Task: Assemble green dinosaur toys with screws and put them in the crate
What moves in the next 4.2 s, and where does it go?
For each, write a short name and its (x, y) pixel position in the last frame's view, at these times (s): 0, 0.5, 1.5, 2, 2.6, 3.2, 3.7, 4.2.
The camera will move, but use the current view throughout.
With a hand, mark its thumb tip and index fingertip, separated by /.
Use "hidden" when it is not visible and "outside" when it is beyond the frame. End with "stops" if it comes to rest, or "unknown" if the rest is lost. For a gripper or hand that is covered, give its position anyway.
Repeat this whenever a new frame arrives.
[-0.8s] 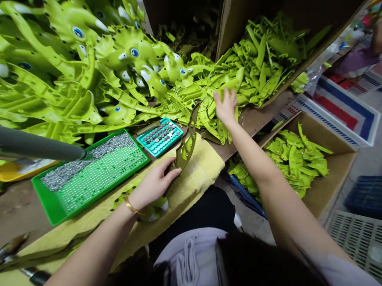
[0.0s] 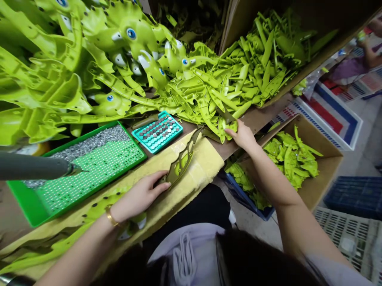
green dinosaur toy bow: (133, 210) (130, 211) (118, 218) (120, 216) (121, 215) (125, 211) (134, 208) (140, 210)
curved lime-green cover piece: hidden hidden (239, 70) (171, 171) (169, 177) (172, 167) (176, 167) (173, 182)
left hand: (171, 182)/(170, 173) (170, 183)/(171, 175) (161, 184)/(163, 176) (167, 186)/(164, 184) (166, 185)/(162, 189) (168, 187)/(165, 181) (170, 189)/(166, 181) (199, 161)/(184, 162)
right hand: (226, 128)/(236, 122) (209, 79)/(208, 72) (241, 64)/(248, 46) (172, 179)/(165, 167) (170, 185)/(162, 173) (174, 172)/(176, 162) (168, 179)/(169, 174) (182, 163)/(192, 170)

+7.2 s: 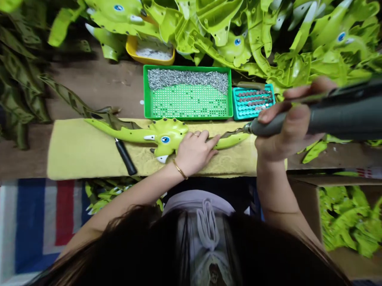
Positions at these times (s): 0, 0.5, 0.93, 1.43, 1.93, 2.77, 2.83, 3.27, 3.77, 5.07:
green dinosaur toy bow: (181, 141) (181, 140) (181, 141) (179, 142) (179, 141) (179, 142) (180, 142) (180, 142) (180, 142) (189, 138)
curved lime-green cover piece: (232, 141) (231, 140) (227, 141) (228, 140) (227, 141) (225, 141) (224, 142) (223, 143) (219, 143) (238, 133)
gray electric screwdriver: (325, 115) (317, 139) (280, 56) (278, 81) (278, 159) (262, 71) (261, 65) (266, 110) (267, 118) (252, 60)
left hand: (216, 151)/(218, 136) (216, 150)/(218, 136) (211, 149)/(212, 139) (208, 148)/(207, 138) (208, 147)/(208, 140) (208, 148)/(207, 138) (208, 148)/(207, 138) (209, 148)/(207, 138) (209, 148)/(207, 139) (179, 148)/(171, 147)
right hand: (288, 106)/(309, 84) (267, 135)/(280, 121) (239, 74)/(254, 53) (248, 89)/(267, 59) (223, 158)/(236, 130) (222, 86)/(238, 64) (226, 84)/(242, 59) (236, 123)/(248, 91) (220, 127)/(232, 94) (216, 84)/(229, 62)

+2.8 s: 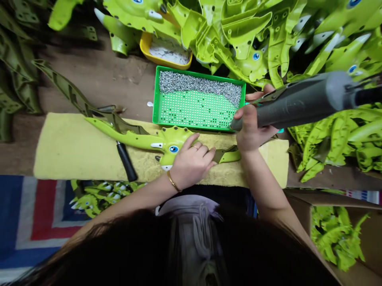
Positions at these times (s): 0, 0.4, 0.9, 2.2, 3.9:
green dinosaur toy bow: (187, 151) (187, 151) (187, 151) (198, 149) (197, 151)
curved lime-green cover piece: (233, 156) (231, 157) (227, 157) (250, 152) hidden
gray electric screwdriver: (295, 102) (300, 154) (297, 160) (290, 96) hidden
left hand: (215, 161)/(215, 150) (216, 160)/(215, 149) (217, 160)/(215, 151) (188, 160)/(178, 156) (189, 162)/(179, 158)
right hand: (252, 108)/(273, 88) (264, 157)/(282, 127) (244, 156)/(261, 125) (242, 107)/(260, 88) unknown

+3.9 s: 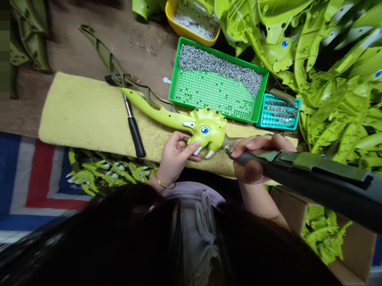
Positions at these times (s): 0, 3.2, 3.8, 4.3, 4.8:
curved lime-green cover piece: hidden hidden (263, 142) (265, 149) (256, 150)
gray electric screwdriver: hidden (299, 123) (304, 66) (306, 91) (266, 108)
left hand: (203, 143)/(190, 140) (204, 157)/(193, 141) (203, 158)/(193, 143) (199, 151)/(185, 137) (174, 117)/(164, 116)

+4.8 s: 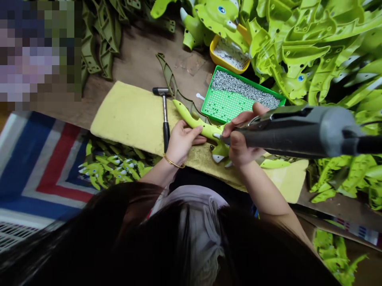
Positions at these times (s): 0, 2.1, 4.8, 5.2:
green dinosaur toy bow: (228, 147) (235, 156) (106, 132) (100, 113)
curved lime-green cover piece: (275, 164) (279, 168) (138, 32) outside
gray electric screwdriver: (295, 132) (310, 105) outside outside
left hand: (204, 127)/(195, 125) (208, 134)/(197, 128) (99, 158)/(84, 146) (100, 148)/(96, 135)
right hand: (231, 136)/(237, 110) (257, 103)/(282, 68) (222, 48)/(223, 49) (227, 56)/(223, 61)

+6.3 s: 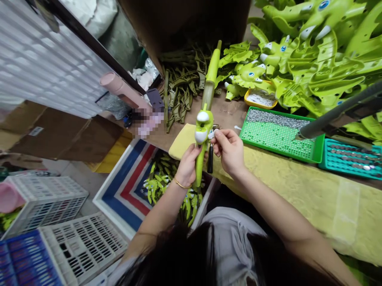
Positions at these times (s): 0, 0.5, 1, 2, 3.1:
green dinosaur toy bow: (204, 124) (201, 124) (203, 123) (192, 135) (180, 182)
curved lime-green cover piece: (213, 67) (204, 68) (207, 70) (203, 78) (202, 146)
small black-handled hammer: (211, 151) (211, 151) (211, 151) (211, 151) (216, 158)
small white plastic tab: (211, 135) (209, 135) (211, 135) (199, 147) hidden
left hand: (205, 144)/(203, 147) (203, 143)/(201, 146) (203, 143)/(202, 145) (190, 152)/(187, 150) (175, 198)/(168, 191)
right hand: (215, 129)/(217, 135) (208, 135)/(212, 138) (211, 136)/(212, 132) (248, 108)/(247, 100) (227, 172)/(220, 159)

